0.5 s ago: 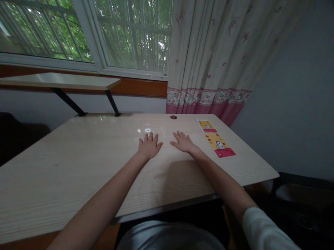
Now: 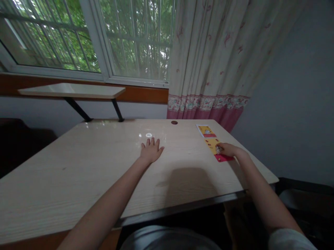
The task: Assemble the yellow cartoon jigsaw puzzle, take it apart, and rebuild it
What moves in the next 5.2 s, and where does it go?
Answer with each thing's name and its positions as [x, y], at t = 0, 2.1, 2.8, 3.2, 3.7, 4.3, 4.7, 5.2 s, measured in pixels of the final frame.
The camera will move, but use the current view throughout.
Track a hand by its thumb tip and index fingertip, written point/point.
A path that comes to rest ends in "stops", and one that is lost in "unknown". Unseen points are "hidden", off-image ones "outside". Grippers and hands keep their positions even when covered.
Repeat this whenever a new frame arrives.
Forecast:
yellow and red cartoon jigsaw puzzle: [218, 149] [169, 157] [170, 159] [170, 158] [168, 159] [165, 161] [165, 161] [162, 162]
cartoon reference picture in clear sleeve: [207, 131] [135, 132] [117, 134] [105, 136] stops
left hand: [163, 147]/[159, 140] [143, 138]/[140, 138] unknown
right hand: [219, 153]/[216, 146] [161, 145]/[162, 139] [163, 147]/[170, 143] [165, 145]/[170, 142] [169, 140]/[169, 143] [170, 142]/[170, 146] [172, 141]/[172, 144] [175, 144]/[174, 143]

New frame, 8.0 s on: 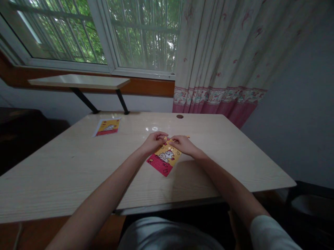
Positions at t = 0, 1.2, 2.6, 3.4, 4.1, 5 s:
yellow jigsaw section: hidden [176, 137] [169, 138] [168, 140] [167, 139] [161, 136]
left hand: [169, 141]/[168, 136] [170, 152]/[170, 139] [171, 134]/[170, 136] [170, 136]/[168, 137] [170, 135]/[167, 137] [161, 137]/[160, 134]
right hand: [170, 143]/[170, 144] [174, 139]/[174, 140] [172, 133]/[170, 136] [177, 135]/[178, 137] [172, 136]/[172, 139] [173, 143]/[172, 145]

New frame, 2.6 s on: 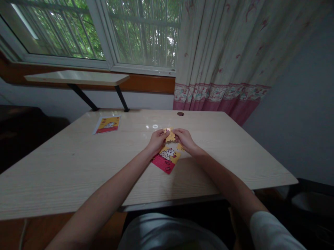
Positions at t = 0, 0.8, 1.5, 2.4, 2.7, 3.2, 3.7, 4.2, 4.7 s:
yellow jigsaw section: [170, 136] [168, 137] [167, 137] [162, 134] [166, 135] [172, 135] [169, 135] [167, 134] [165, 133]
left hand: [172, 132]/[170, 133] [170, 133]/[168, 135] [171, 132]/[168, 134] [161, 134]/[160, 132] [166, 134]/[165, 133] [173, 136]/[171, 134] [171, 134]/[168, 133] [168, 133]/[166, 133] [166, 134]/[166, 133]
right hand: [172, 130]/[171, 134] [178, 133]/[178, 135] [173, 134]/[173, 137] [173, 141]/[172, 142] [176, 133]/[176, 134] [174, 131]/[173, 131] [179, 130]/[178, 130] [179, 134]/[178, 134] [173, 145]/[173, 144]

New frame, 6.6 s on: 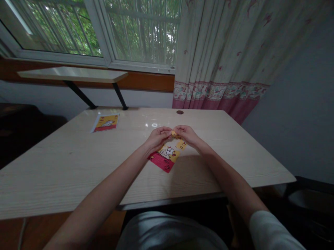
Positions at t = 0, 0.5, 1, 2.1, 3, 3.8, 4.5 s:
cluster of yellow jigsaw pieces: [181, 144] [181, 144] [181, 144] [181, 144] [177, 135] [175, 136] [174, 138]
left hand: [173, 133]/[171, 131] [171, 137]/[171, 136] [164, 135]/[166, 134] [169, 141]/[170, 142] [176, 138]/[175, 136] [175, 135]/[174, 134] [178, 141]/[173, 133]
right hand: [175, 132]/[174, 131] [181, 131]/[181, 131] [184, 131]/[183, 131] [184, 133]/[182, 133] [178, 135]/[182, 133] [176, 133]/[177, 133] [173, 133]/[175, 135]

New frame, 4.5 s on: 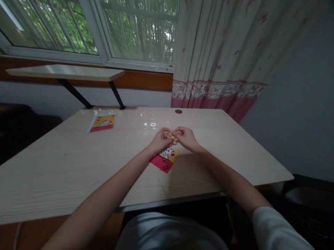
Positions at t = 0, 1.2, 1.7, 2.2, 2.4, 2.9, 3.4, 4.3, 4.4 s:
left hand: [176, 140]/[172, 133] [172, 132]/[170, 133] [174, 134]/[174, 134] [174, 133]/[173, 135] [172, 131]/[171, 133] [169, 135]/[168, 136] [171, 144]/[172, 141] [163, 137]/[167, 135] [164, 137]/[166, 135]
right hand: [172, 132]/[174, 134] [173, 128]/[176, 133] [173, 129]/[175, 132] [175, 129]/[177, 131] [175, 129]/[178, 131] [177, 131]/[178, 132] [181, 131]/[182, 132] [174, 147]/[172, 146] [175, 145]/[174, 145]

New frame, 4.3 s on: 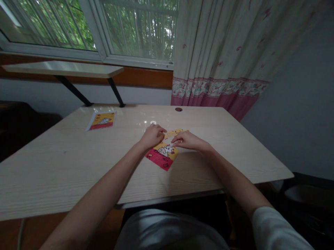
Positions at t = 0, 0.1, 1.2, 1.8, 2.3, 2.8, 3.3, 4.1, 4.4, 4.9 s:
yellow and red cartoon jigsaw puzzle: [162, 156] [162, 156] [162, 156] [162, 156] [162, 156] [163, 153] [163, 154] [162, 155] [162, 155] [166, 147]
left hand: [163, 135]/[166, 133] [164, 135]/[165, 133] [166, 136]/[164, 134] [162, 135]/[160, 135] [158, 153]/[158, 143] [156, 150]/[154, 144] [156, 152]/[154, 145] [155, 152]/[154, 145] [154, 151]/[155, 144] [157, 143]/[157, 141]
right hand: [174, 145]/[172, 144] [175, 143]/[174, 143] [181, 133]/[178, 132] [179, 133]/[175, 132] [169, 152]/[167, 144] [172, 145]/[174, 143] [172, 146]/[174, 144] [168, 154]/[171, 145] [168, 154]/[169, 144] [169, 141]/[167, 139]

